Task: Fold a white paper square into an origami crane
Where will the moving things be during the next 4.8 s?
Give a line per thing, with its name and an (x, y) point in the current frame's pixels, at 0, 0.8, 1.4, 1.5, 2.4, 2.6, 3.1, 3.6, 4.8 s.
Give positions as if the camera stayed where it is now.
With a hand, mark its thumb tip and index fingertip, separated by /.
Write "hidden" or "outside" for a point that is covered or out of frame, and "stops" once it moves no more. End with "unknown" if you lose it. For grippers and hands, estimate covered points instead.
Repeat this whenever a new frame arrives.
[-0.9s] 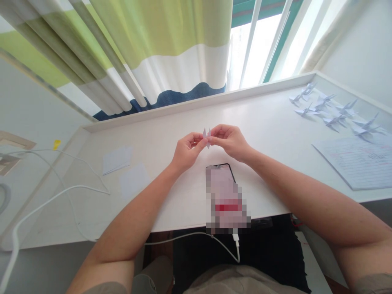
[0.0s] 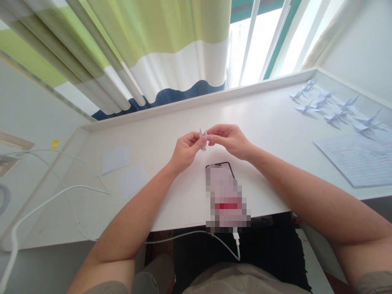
partly folded white paper crane: (203, 140) (202, 141) (204, 148) (204, 149) (203, 141) (203, 142) (204, 142) (205, 142) (206, 145)
left hand: (209, 137)/(207, 142) (210, 141)/(204, 145) (208, 145)/(203, 153) (209, 147)/(204, 155) (212, 141)/(204, 148) (214, 143)/(204, 149) (214, 142)/(205, 149) (215, 142)/(208, 146) (208, 143)/(208, 154)
right hand: (205, 137)/(205, 138) (207, 138)/(206, 137) (209, 144)/(206, 143) (210, 145)/(206, 145) (205, 142)/(208, 143) (205, 142)/(209, 143) (210, 128)/(211, 139) (206, 136)/(209, 142) (206, 144)/(210, 147)

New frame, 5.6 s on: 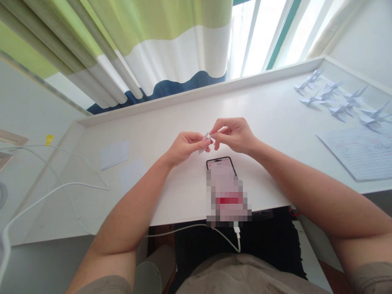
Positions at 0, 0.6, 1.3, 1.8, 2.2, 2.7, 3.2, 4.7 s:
partly folded white paper crane: (206, 140) (204, 140) (206, 137) (205, 133) (207, 133) (208, 133) (204, 133) (208, 130)
left hand: (214, 141)/(210, 147) (214, 140)/(209, 144) (214, 135)/(209, 139) (213, 136)/(207, 133) (214, 137)/(207, 134) (214, 135)/(208, 134) (208, 131)/(207, 131) (211, 134)/(210, 134)
right hand: (207, 138)/(212, 139) (206, 136)/(209, 140) (205, 130)/(210, 137) (205, 131)/(211, 137) (206, 130)/(211, 135) (208, 126)/(212, 135) (208, 130)/(210, 133) (206, 130)/(208, 134)

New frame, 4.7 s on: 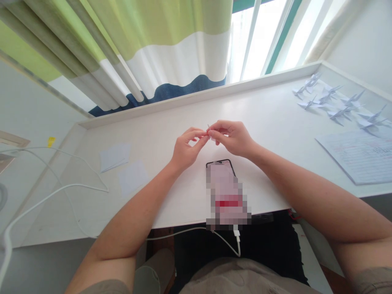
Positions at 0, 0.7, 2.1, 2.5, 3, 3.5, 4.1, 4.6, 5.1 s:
partly folded white paper crane: (208, 133) (209, 135) (211, 141) (212, 139) (211, 142) (208, 140) (205, 130) (206, 137) (208, 137)

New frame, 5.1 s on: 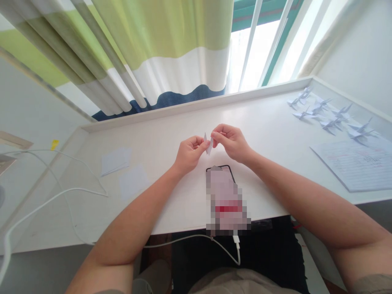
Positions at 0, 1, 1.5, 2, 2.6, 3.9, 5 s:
partly folded white paper crane: (209, 144) (208, 145) (206, 144) (207, 146) (206, 146) (210, 153) (210, 154)
left hand: (212, 141)/(207, 148) (211, 142)/(209, 146) (212, 142)/(210, 147) (215, 144)/(213, 148) (211, 142)/(210, 152) (214, 149)/(212, 161) (216, 151)/(213, 163)
right hand: (209, 135)/(214, 141) (209, 137)/(211, 142) (206, 137)/(210, 142) (209, 138)/(214, 143) (209, 143)/(208, 146) (210, 154)/(215, 152) (213, 156)/(215, 154)

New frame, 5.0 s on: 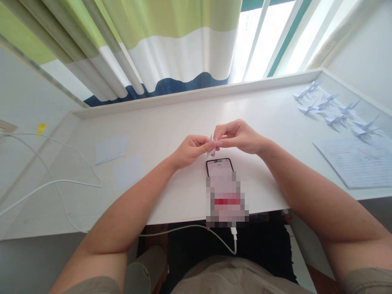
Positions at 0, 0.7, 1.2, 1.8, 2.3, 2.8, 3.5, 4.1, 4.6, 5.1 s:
partly folded white paper crane: (213, 145) (213, 146) (211, 147) (211, 143) (209, 138) (209, 139) stops
left hand: (219, 142)/(214, 155) (219, 143)/(215, 156) (217, 142)/(216, 155) (219, 137)/(214, 150) (219, 137)/(213, 142) (216, 131)/(212, 143) (216, 133)/(211, 145) (216, 131)/(212, 145) (217, 134)/(213, 146) (218, 136)/(212, 146)
right hand: (216, 147)/(218, 146) (217, 146)/(217, 148) (216, 145)/(218, 147) (212, 135)/(220, 141) (211, 133)/(217, 138) (212, 137)/(216, 139) (208, 138)/(214, 139) (209, 139)/(214, 138) (210, 140)/(215, 139) (211, 135)/(216, 139)

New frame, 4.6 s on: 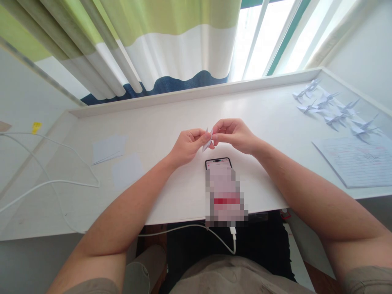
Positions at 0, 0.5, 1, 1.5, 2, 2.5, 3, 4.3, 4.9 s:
left hand: (216, 133)/(212, 145) (217, 135)/(211, 145) (217, 135)/(210, 143) (217, 135)/(210, 143) (217, 135)/(210, 144) (219, 134)/(212, 142) (217, 135)/(211, 140) (215, 133)/(210, 137) (212, 132)/(210, 131)
right hand: (209, 138)/(214, 138) (210, 134)/(215, 138) (212, 132)/(212, 134) (211, 136)/(212, 138) (210, 136)/(214, 138) (211, 133)/(216, 136) (213, 131)/(215, 137) stops

